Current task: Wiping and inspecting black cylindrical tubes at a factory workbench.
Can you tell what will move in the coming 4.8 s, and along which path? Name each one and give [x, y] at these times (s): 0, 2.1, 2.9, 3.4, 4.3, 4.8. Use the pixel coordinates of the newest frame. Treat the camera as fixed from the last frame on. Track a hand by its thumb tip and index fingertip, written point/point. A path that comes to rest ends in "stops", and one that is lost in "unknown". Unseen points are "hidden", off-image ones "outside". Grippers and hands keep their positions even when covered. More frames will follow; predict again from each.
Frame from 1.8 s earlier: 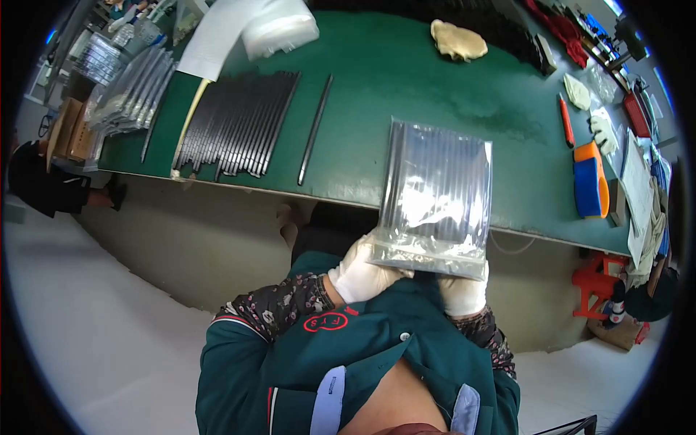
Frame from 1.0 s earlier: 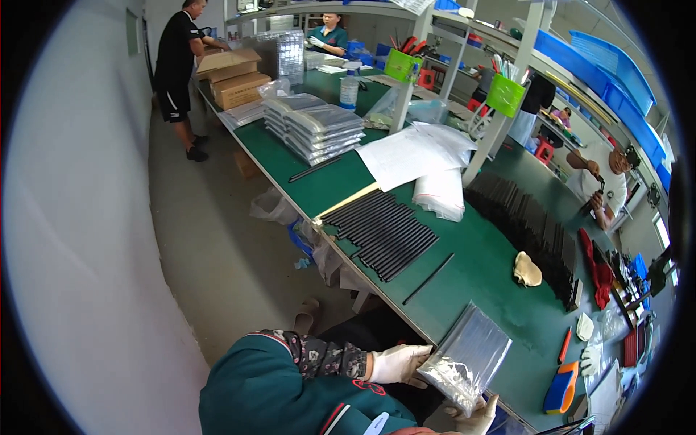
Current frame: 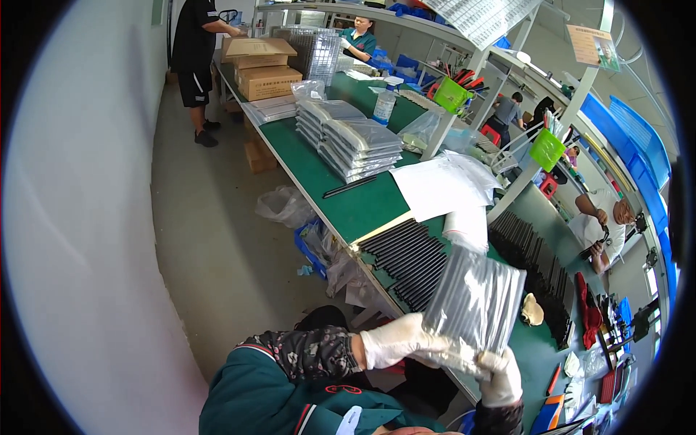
clear plastic bag of black tubes: [473, 310] [361, 116] hidden hidden hidden hidden
single black tube: [455, 314] [455, 314] [455, 314] [455, 314] [455, 314] [476, 297]
right hand: [481, 358]/[475, 338] [488, 341]/[488, 333] [487, 357]/[483, 351] [487, 364]/[483, 358] [486, 367]/[482, 361] [491, 368]/[490, 364]

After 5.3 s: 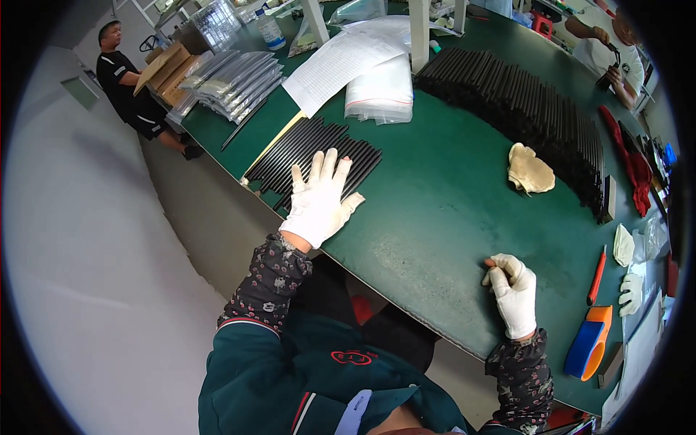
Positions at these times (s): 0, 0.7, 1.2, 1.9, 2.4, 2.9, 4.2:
left hand: [359, 200]/[342, 160] [373, 211]/[353, 166] [369, 208]/[350, 164] [380, 248]/[376, 199] [377, 237]/[374, 191] [375, 224]/[373, 181] [357, 231]/[359, 191]
right hand: [493, 272]/[488, 267] [495, 272]/[489, 267] [493, 270]/[487, 265] [490, 269]/[486, 262] [490, 267]/[486, 260] [494, 257]/[485, 249] [483, 265]/[475, 256]

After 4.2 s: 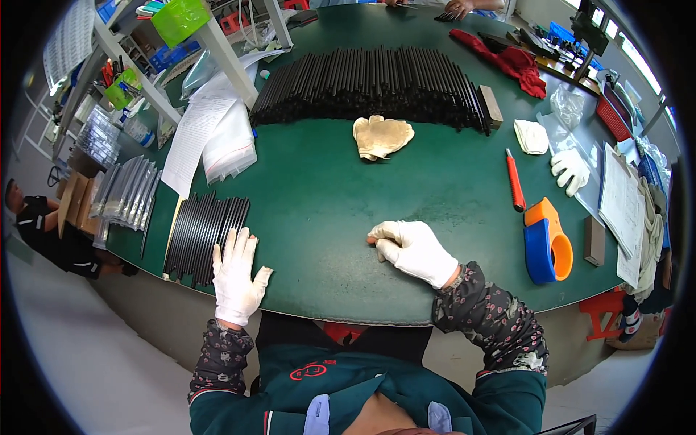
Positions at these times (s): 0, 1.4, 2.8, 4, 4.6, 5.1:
orange and blue tape dispenser: [547, 243] [547, 243] [547, 243] [549, 223] [566, 211] [566, 211]
stained beige wiping glove: [382, 137] [382, 137] [382, 137] [382, 137] [387, 134] [523, 160]
left hand: [267, 272]/[250, 239] [272, 275]/[255, 241] [282, 249]/[265, 224] [362, 254]/[355, 207] [379, 217]/[377, 185] [381, 210]/[380, 180]
right hand: [381, 242]/[371, 238] [379, 244]/[373, 240] [387, 219]/[386, 212] [539, 255]/[553, 239] [368, 168]/[371, 140] [518, 183]/[516, 181]

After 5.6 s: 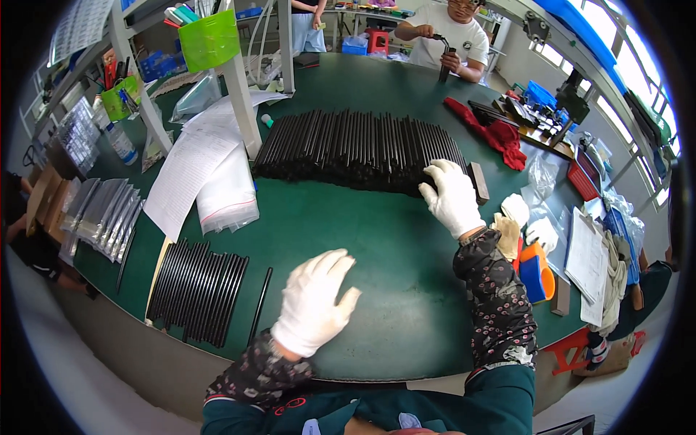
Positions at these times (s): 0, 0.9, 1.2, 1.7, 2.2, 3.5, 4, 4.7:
large batch of black tubes: hidden [366, 152] [366, 158] [366, 167] [370, 168] [395, 302] [403, 324] [410, 327]
left hand: [350, 291]/[347, 261] [248, 306]/[247, 279] [247, 306]/[247, 279] [245, 320]/[240, 284] [276, 258]/[271, 222] [394, 306]/[390, 308] [359, 329]/[324, 345] [369, 354]/[382, 302]
right hand: [425, 188]/[431, 172] [341, 124]/[360, 110] [341, 136]/[358, 119] [345, 136]/[361, 117] [397, 170]/[390, 192] [394, 333]/[388, 330] [447, 325]/[469, 336] [470, 312]/[480, 296]

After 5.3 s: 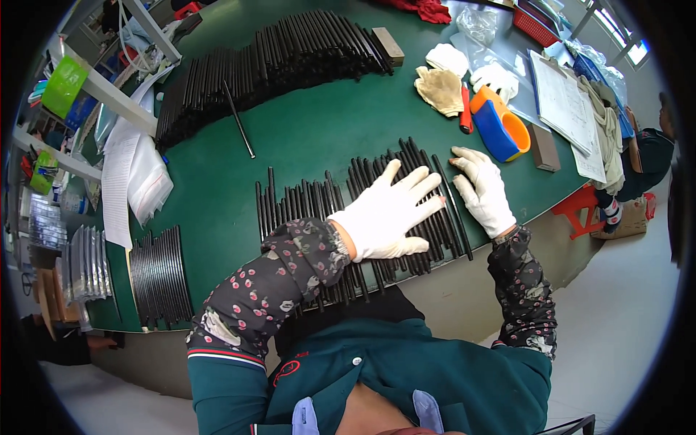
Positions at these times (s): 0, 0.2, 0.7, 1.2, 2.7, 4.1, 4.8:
large batch of black tubes: [364, 223] [370, 220] [372, 215] [374, 217] [367, 222] [359, 226] [335, 228]
left hand: [419, 246]/[438, 199] [431, 245]/[452, 199] [430, 256]/[454, 211] [416, 270]/[440, 219] [298, 270]/[281, 232] [336, 295]/[346, 244] [392, 299]/[404, 255]
right hand: [458, 180]/[455, 163] [462, 176]/[458, 160] [461, 177]/[458, 155] [466, 169]/[461, 157] [476, 163]/[470, 149] [448, 168]/[454, 158] [325, 153]/[307, 164]

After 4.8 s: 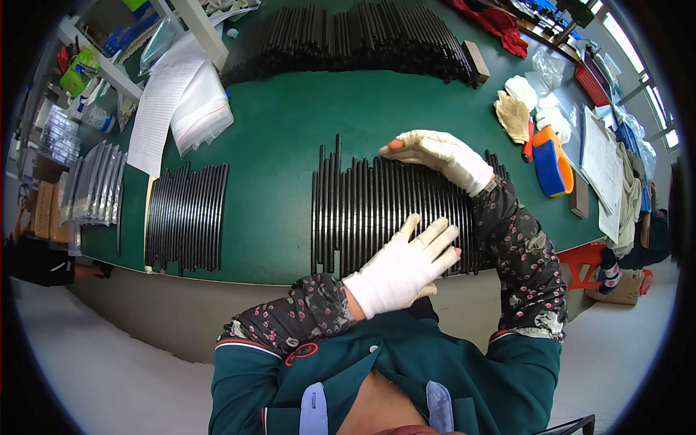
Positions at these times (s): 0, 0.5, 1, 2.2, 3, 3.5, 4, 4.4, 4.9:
left hand: [430, 294]/[455, 255] [360, 312]/[387, 270] [371, 305]/[397, 269] [339, 308]/[358, 264] [346, 310]/[363, 262] [348, 311]/[368, 260] [341, 308]/[357, 256] [335, 311]/[356, 259] [330, 308]/[346, 253]
right hand: [419, 138]/[391, 143] [333, 114]/[313, 128] [353, 137]/[330, 149] [377, 312]/[363, 260] [384, 310]/[369, 258] [380, 309]/[368, 258] [381, 312]/[372, 261] [393, 311]/[389, 257] [387, 311]/[378, 252]

